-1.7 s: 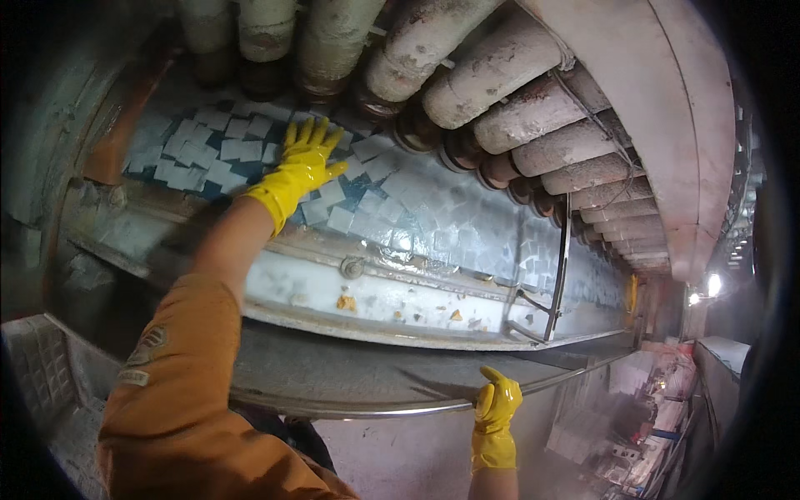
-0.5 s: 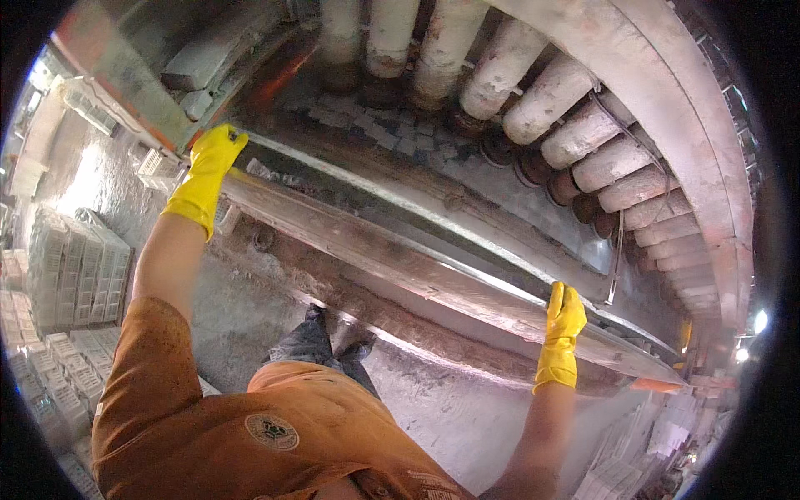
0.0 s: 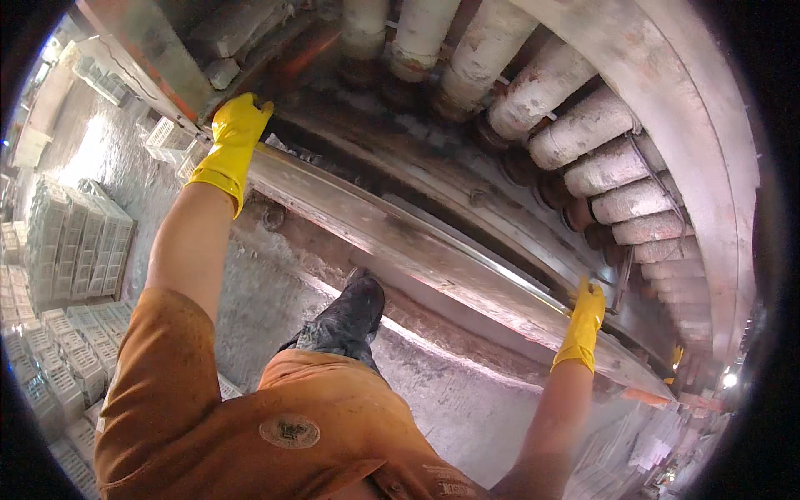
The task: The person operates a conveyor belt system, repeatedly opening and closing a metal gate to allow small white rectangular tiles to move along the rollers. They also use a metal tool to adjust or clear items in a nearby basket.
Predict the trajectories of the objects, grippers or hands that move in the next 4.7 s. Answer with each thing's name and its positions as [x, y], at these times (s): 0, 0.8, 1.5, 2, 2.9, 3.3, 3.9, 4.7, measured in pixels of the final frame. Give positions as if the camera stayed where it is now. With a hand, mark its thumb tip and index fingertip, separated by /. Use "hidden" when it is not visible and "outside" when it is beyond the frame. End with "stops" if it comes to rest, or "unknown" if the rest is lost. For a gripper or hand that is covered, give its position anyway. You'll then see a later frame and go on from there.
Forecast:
left hand: [270, 103]/[255, 102] [288, 76]/[271, 76] [270, 103]/[255, 102] [260, 117]/[247, 116] [252, 144]/[239, 142] [255, 148]/[244, 147] [260, 147]/[247, 144] [267, 121]/[253, 119]
right hand: [584, 275]/[581, 285] [584, 270]/[600, 273] [580, 283]/[588, 289] [574, 295]/[583, 301] [563, 320]/[574, 324] [560, 323]/[572, 328] [561, 320]/[574, 323] [573, 295]/[585, 300]

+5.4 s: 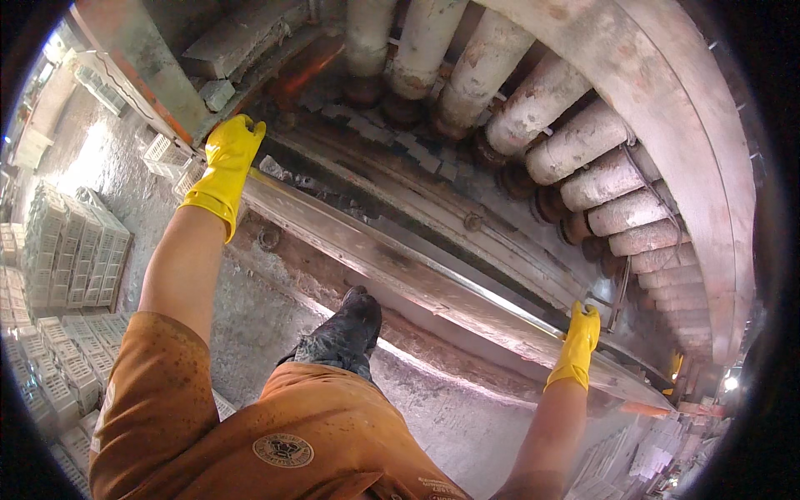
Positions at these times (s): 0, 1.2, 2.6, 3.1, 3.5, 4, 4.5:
left hand: [262, 123]/[248, 122] [270, 104]/[252, 105] [250, 141]/[235, 139] [245, 152]/[230, 150] [242, 158]/[227, 155] unknown
right hand: [577, 299]/[586, 305] [583, 281]/[593, 288] [571, 316]/[582, 321] [564, 329]/[575, 334] [562, 332]/[572, 338] [561, 334]/[572, 339] [568, 325]/[578, 330]

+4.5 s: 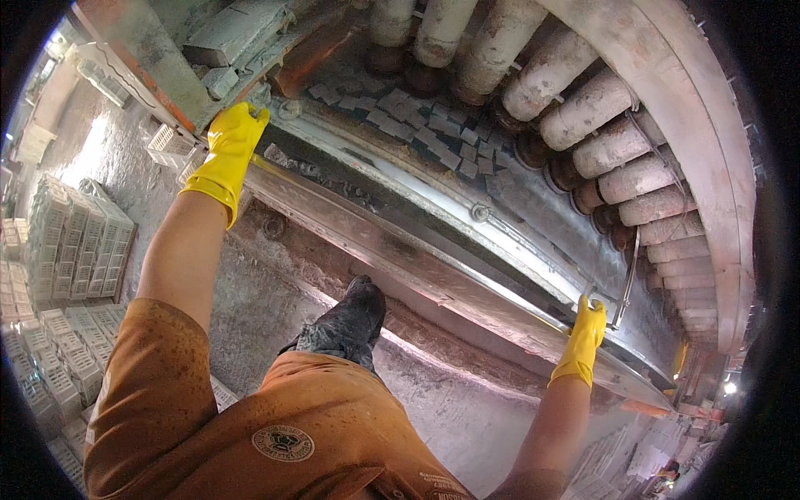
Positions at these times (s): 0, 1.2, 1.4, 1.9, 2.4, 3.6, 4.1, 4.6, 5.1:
left hand: [268, 111]/[251, 109] [276, 92]/[259, 93] [281, 86]/[263, 88] [290, 73]/[272, 75] [293, 73]/[272, 74] [271, 100]/[257, 100] [265, 114]/[249, 115] [261, 120]/[247, 121] [261, 121]/[246, 121]
right hand: [586, 295]/[595, 303] [590, 273]/[599, 282] [594, 269]/[602, 278] [597, 252]/[607, 261] [599, 251]/[607, 260] [591, 277]/[598, 287] [585, 295]/[595, 304] [584, 299]/[595, 307] [585, 302]/[594, 310]

